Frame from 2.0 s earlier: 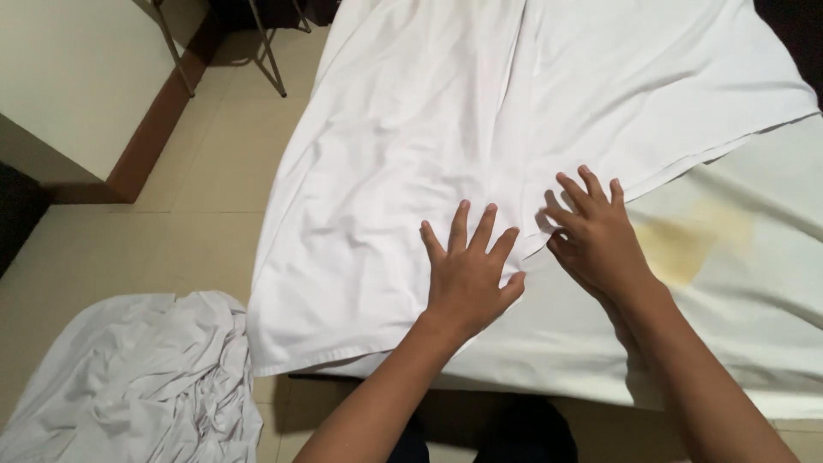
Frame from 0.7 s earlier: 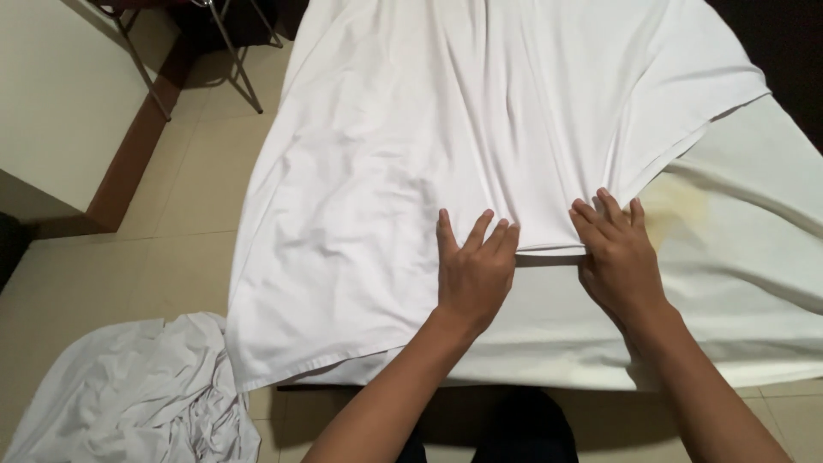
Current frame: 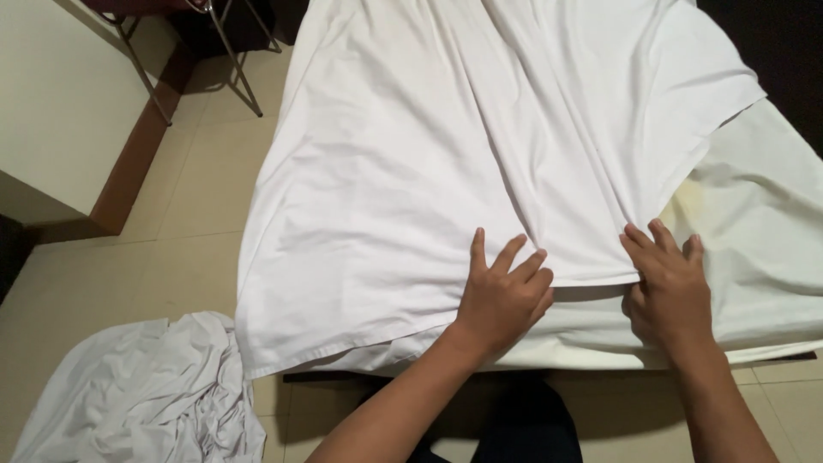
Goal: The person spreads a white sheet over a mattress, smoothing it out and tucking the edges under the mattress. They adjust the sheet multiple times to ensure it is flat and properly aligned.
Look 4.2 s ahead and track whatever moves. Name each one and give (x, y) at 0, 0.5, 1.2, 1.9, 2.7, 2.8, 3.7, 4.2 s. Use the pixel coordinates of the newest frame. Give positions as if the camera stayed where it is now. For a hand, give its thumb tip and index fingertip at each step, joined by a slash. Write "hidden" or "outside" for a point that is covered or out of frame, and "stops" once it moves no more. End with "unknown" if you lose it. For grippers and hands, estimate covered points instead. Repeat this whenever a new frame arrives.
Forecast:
white flat bed sheet: (499, 116) (492, 119) (477, 118) (457, 126) (484, 98) (482, 96) (499, 36) (488, 49)
left hand: (549, 292)/(541, 280) (476, 297)/(474, 249) (408, 314)/(415, 292) (410, 337)/(407, 317) (554, 221)/(537, 172) (578, 195)/(560, 148) (573, 105)/(551, 73) (574, 120)/(552, 83)
right hand: (644, 280)/(622, 239) (555, 283)/(545, 243) (594, 290)/(583, 269) (479, 319)/(460, 301) (616, 202)/(621, 164) (624, 185)/(630, 146) (586, 108)/(592, 76) (594, 116)/(599, 89)

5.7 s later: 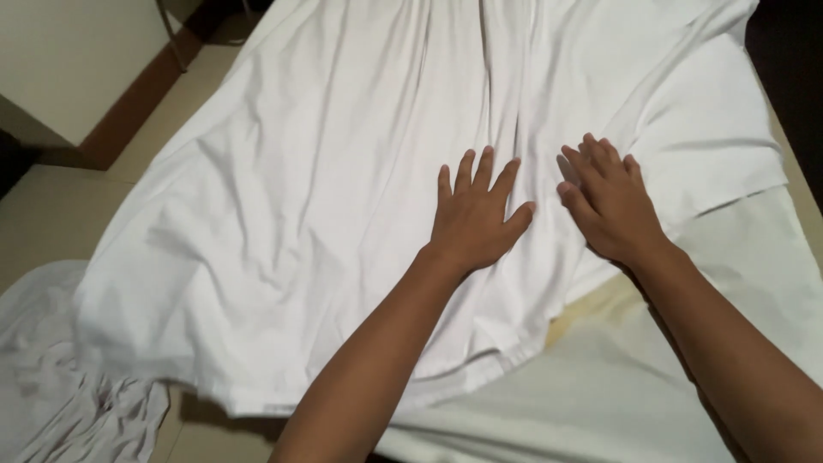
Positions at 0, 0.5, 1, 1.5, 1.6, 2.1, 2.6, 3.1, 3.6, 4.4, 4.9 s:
white flat bed sheet: (463, 109) (488, 105) (506, 129) (515, 131) (521, 134) (517, 136) (510, 165) (518, 194) (519, 178) (497, 155) (504, 165)
left hand: (531, 209)/(513, 159) (548, 295)/(551, 259) (553, 323)/(542, 307) (564, 330)/(557, 326) (562, 326)/(557, 325) (541, 339)/(539, 320) (531, 371)/(542, 354) (548, 426)/(558, 396) (636, 412)/(670, 380) (622, 390)/(630, 352) (619, 384)/(628, 350)
right hand: (566, 187)/(569, 152) (619, 279)/(611, 259) (627, 289)/(621, 275) (608, 319)/(592, 292) (599, 314)/(598, 295) (588, 304)/(558, 262) (640, 352)/(606, 308) (653, 413)/(622, 363) (707, 370)/(697, 332) (679, 348)/(668, 325) (687, 355)/(671, 336)

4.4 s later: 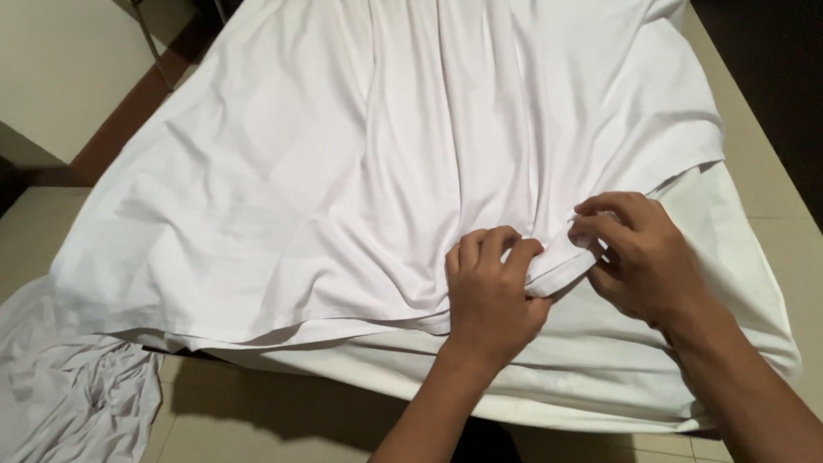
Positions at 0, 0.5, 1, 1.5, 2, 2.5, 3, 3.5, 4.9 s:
white flat bed sheet: (405, 84) (408, 89) (425, 99) (448, 111) (469, 101) (494, 87) (487, 95) (498, 105) (442, 109)
left hand: (538, 287)/(538, 248) (534, 281)/(535, 246) (547, 285)/(544, 261) (571, 309)/(578, 292) (620, 321)/(628, 286) (673, 247)/(682, 231) (692, 295)/(702, 278) (709, 335)/(713, 333) (538, 345)/(546, 342)
right hand: (593, 250)/(577, 227) (597, 253)/(577, 234) (623, 244)/(617, 224) (643, 259)/(638, 244) (683, 290)/(686, 252) (703, 210)/(705, 175) (757, 239)/(763, 224) (789, 312)/(802, 300) (619, 338)/(631, 343)

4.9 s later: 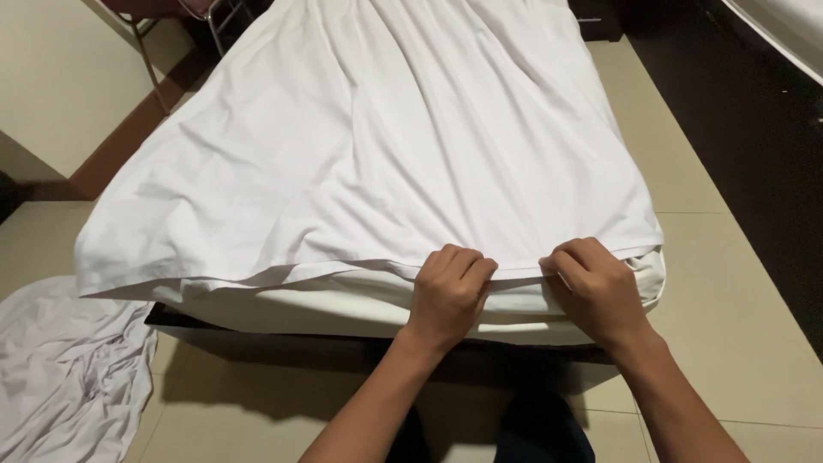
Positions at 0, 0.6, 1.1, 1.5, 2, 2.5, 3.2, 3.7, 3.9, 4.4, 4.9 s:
white flat bed sheet: (405, 90) (399, 86) (397, 92) (390, 94) (390, 91) (369, 94) (375, 89) (393, 95) (392, 91) stops
left hand: (485, 272)/(490, 267) (422, 269)/(432, 262) (382, 268)/(391, 254) (372, 276)/(377, 270) (320, 272)/(328, 266) (312, 300)/(313, 279) (326, 285)/(321, 281) (423, 294)/(425, 265) (460, 283)/(456, 259) (479, 269)/(472, 252) (480, 258)/(481, 237)
right hand: (546, 264)/(554, 265) (484, 265)/(481, 259) (460, 276)/(459, 263) (440, 277)/(442, 275) (382, 285)/(367, 259) (361, 282)/(359, 269) (378, 287)/(388, 285) (489, 280)/(481, 252) (514, 266)/(506, 245) (531, 270)/(513, 239) (547, 245)/(536, 222)

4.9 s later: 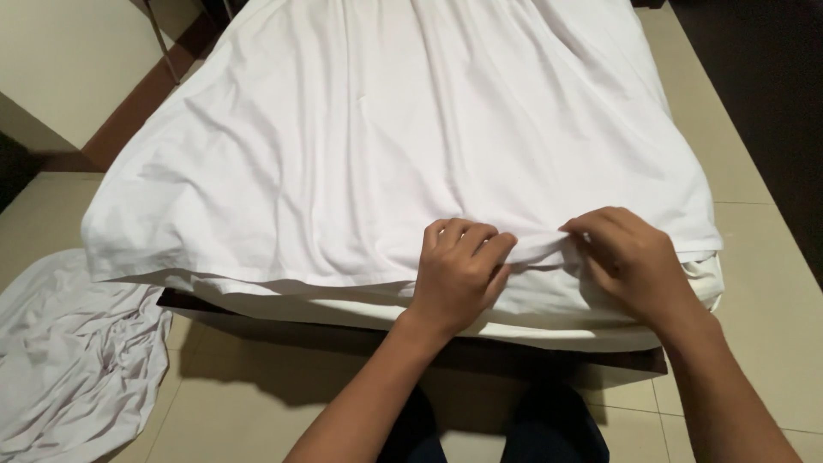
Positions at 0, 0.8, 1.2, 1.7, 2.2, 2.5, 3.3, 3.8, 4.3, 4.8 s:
white flat bed sheet: (418, 67) (419, 66) (419, 63) (415, 68) (434, 65) (458, 63) (488, 75) (478, 69) (430, 47) (425, 3)
left hand: (507, 264)/(511, 242) (531, 275)/(519, 269) (520, 269)/(520, 265) (515, 290)/(516, 284) (613, 268)/(615, 258) (645, 258)/(651, 246) (659, 291)/(665, 290) (605, 258)/(597, 232) (522, 151)/(499, 107) (490, 81)/(470, 49)
right hand: (583, 250)/(571, 224) (579, 278)/(577, 245) (605, 265)/(596, 240) (600, 273)/(596, 260) (678, 260)/(674, 234) (706, 255)/(710, 238) (712, 305)/(723, 293) (712, 279)/(714, 265) (556, 148)/(575, 101) (499, 80)/(520, 43)

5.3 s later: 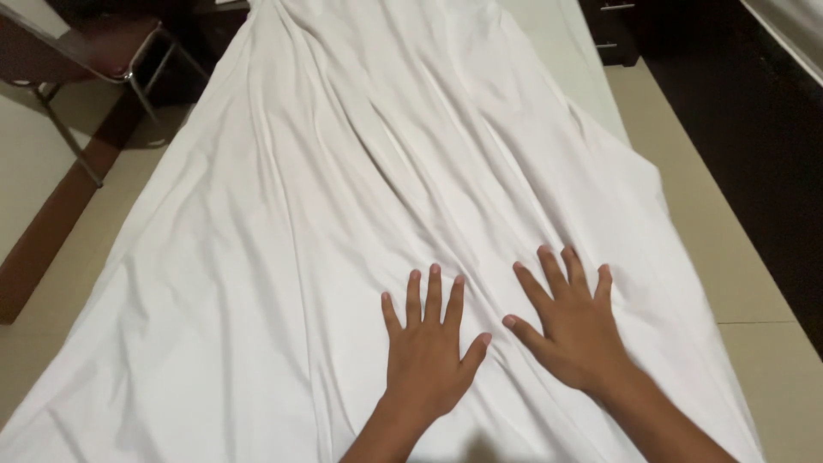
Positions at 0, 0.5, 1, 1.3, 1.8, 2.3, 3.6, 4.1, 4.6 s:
white flat bed sheet: (392, 180) (398, 188) (404, 206) (400, 220) (401, 240) (400, 255) (402, 251) (384, 221) (384, 221)
left hand: (487, 337)/(455, 278) (485, 333)/(455, 274) (484, 362)/(462, 315) (501, 458)/(473, 386) outside outside outside outside unknown
right hand: (507, 321)/(520, 263) (506, 321)/(517, 267) (529, 347)/(534, 300) (546, 437)/(547, 380) outside outside outside outside unknown

